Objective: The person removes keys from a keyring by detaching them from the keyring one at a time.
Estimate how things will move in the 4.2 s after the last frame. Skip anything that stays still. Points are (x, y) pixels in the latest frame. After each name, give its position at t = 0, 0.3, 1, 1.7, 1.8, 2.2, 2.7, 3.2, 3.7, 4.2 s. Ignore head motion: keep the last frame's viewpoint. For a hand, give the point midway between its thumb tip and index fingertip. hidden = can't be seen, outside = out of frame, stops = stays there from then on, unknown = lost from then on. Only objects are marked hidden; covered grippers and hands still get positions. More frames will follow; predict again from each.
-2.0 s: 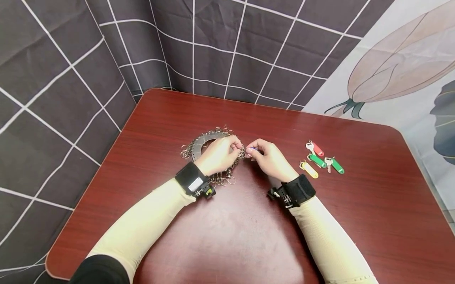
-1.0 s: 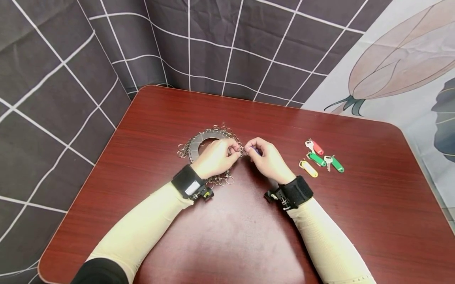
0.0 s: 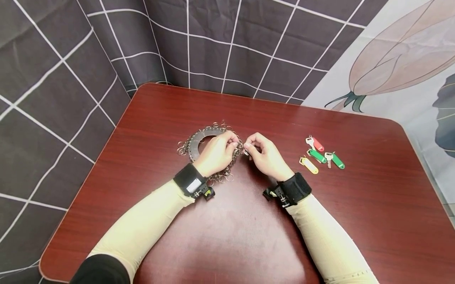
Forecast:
key with blue tag: (248, 152) (248, 153) (249, 152) (250, 151) (250, 151) (253, 149) (256, 148) (257, 146) (249, 156) (250, 156)

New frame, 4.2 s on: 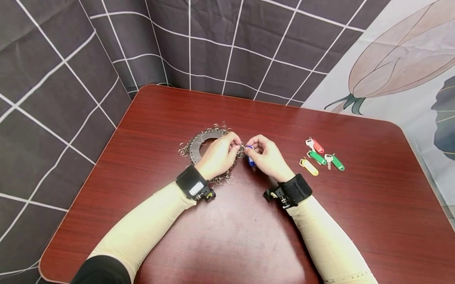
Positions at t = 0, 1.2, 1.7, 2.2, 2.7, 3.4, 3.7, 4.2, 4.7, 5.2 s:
key with blue tag: (251, 157) (251, 156) (250, 157) (251, 156) (252, 154) (254, 149) stops

